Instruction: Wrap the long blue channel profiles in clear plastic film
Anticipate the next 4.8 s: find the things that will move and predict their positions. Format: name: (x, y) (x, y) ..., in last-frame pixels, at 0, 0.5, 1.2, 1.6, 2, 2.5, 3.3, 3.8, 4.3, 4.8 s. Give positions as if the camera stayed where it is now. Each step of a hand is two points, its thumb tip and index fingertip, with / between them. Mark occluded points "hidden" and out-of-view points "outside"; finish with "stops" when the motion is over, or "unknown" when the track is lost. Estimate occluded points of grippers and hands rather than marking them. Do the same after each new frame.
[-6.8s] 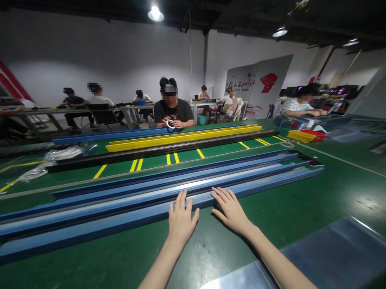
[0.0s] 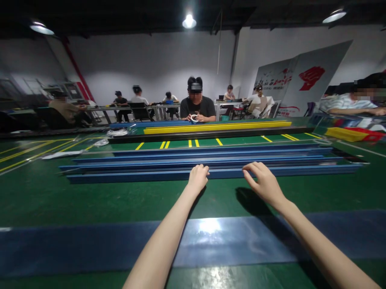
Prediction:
long blue channel profile: (210, 173) (208, 176) (176, 177) (166, 178) (148, 179) (143, 178) (158, 177) (161, 177) (161, 178) (154, 179)
left hand: (206, 173)/(207, 173) (187, 176)/(188, 176) (204, 177)/(203, 176) (193, 177)/(192, 176) (181, 177)/(180, 177) (197, 175)/(199, 175) (212, 182)/(214, 176) (213, 182)/(214, 177) (213, 182)/(214, 176) (213, 180)/(212, 180)
right hand: (244, 173)/(242, 173) (241, 174)/(240, 175) (210, 176)/(209, 177) (208, 179)/(205, 175) (237, 177)/(239, 177) (227, 178)/(230, 180) (220, 183)/(224, 178) (222, 183)/(223, 177) (225, 185)/(223, 174) (246, 180)/(251, 181)

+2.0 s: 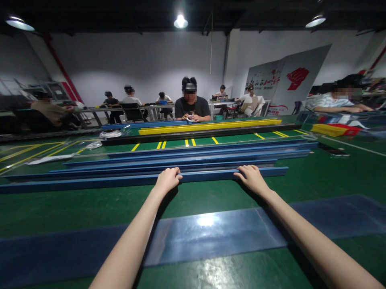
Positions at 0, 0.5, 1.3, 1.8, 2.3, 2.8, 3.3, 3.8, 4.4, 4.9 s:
long blue channel profile: (148, 179) (142, 178) (158, 177) (161, 177) (161, 177) (154, 178) (146, 178) stops
left hand: (180, 176)/(180, 176) (196, 173)/(198, 173) (211, 179)/(213, 173) (212, 179)/(213, 175) (212, 179)/(212, 174) (212, 177)/(211, 177) (205, 179)/(202, 178) (211, 177)/(209, 178) stops
right hand: (234, 173)/(236, 173) (225, 174)/(228, 176) (219, 179)/(222, 175) (220, 180)/(221, 174) (223, 181)/(221, 171) (243, 176)/(248, 176) (227, 176)/(233, 177) (220, 176)/(224, 176) (238, 174)/(242, 176) (238, 175)/(242, 176)

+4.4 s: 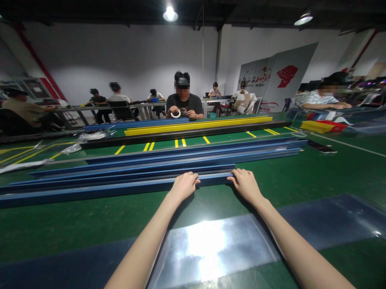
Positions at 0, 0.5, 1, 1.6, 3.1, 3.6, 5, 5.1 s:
clear plastic film sheet: (214, 246) (214, 246) (214, 246) (213, 246) (212, 221) (216, 191) (204, 180) (204, 180)
left hand: (198, 180)/(196, 183) (199, 181)/(197, 181) (200, 181)/(197, 181) (196, 176)/(197, 179) (199, 202)/(195, 201) (183, 187)/(187, 189) (188, 178)/(196, 175) (188, 178)/(197, 176)
right hand: (229, 177)/(232, 178) (228, 178)/(232, 179) (232, 175)/(234, 173) (217, 235)/(219, 222) (218, 192)/(220, 196) (241, 168)/(239, 163) (223, 182)/(220, 170) (225, 181)/(223, 169)

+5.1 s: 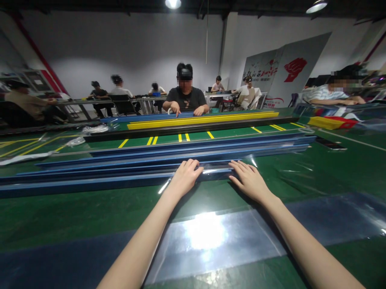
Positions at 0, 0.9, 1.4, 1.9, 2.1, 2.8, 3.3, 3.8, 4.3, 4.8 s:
left hand: (194, 172)/(202, 170) (208, 181)/(206, 169) (201, 174)/(199, 166) (197, 170)/(188, 163) (198, 170)/(188, 163) (197, 170)/(192, 163) (202, 174)/(205, 168) (200, 177)/(200, 171) (201, 183)/(207, 168) (203, 179)/(203, 173)
right hand: (231, 176)/(228, 164) (224, 178)/(221, 167) (231, 173)/(229, 166) (233, 172)/(236, 165) (225, 178)/(225, 166) (234, 172)/(235, 167) (219, 183)/(218, 168) (234, 170)/(238, 161) (220, 180)/(220, 169) (236, 168)/(237, 166)

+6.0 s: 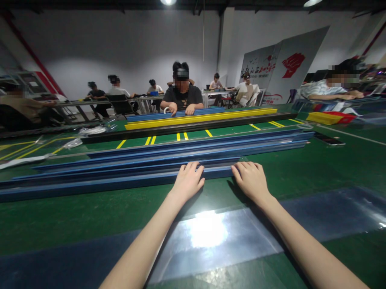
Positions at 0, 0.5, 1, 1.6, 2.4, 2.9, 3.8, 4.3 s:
left hand: (203, 178)/(204, 170) (206, 181)/(209, 169) (201, 176)/(196, 168) (204, 179)/(204, 171) (209, 180)/(210, 169) (204, 174)/(200, 171) (206, 177)/(206, 170) (204, 177)/(205, 168)
right hand: (232, 168)/(235, 170) (224, 174)/(223, 168) (228, 171)/(229, 169) (230, 170)/(229, 170) (223, 178)/(221, 170) (234, 168)/(235, 170) (229, 172)/(228, 171) (235, 167)/(234, 163)

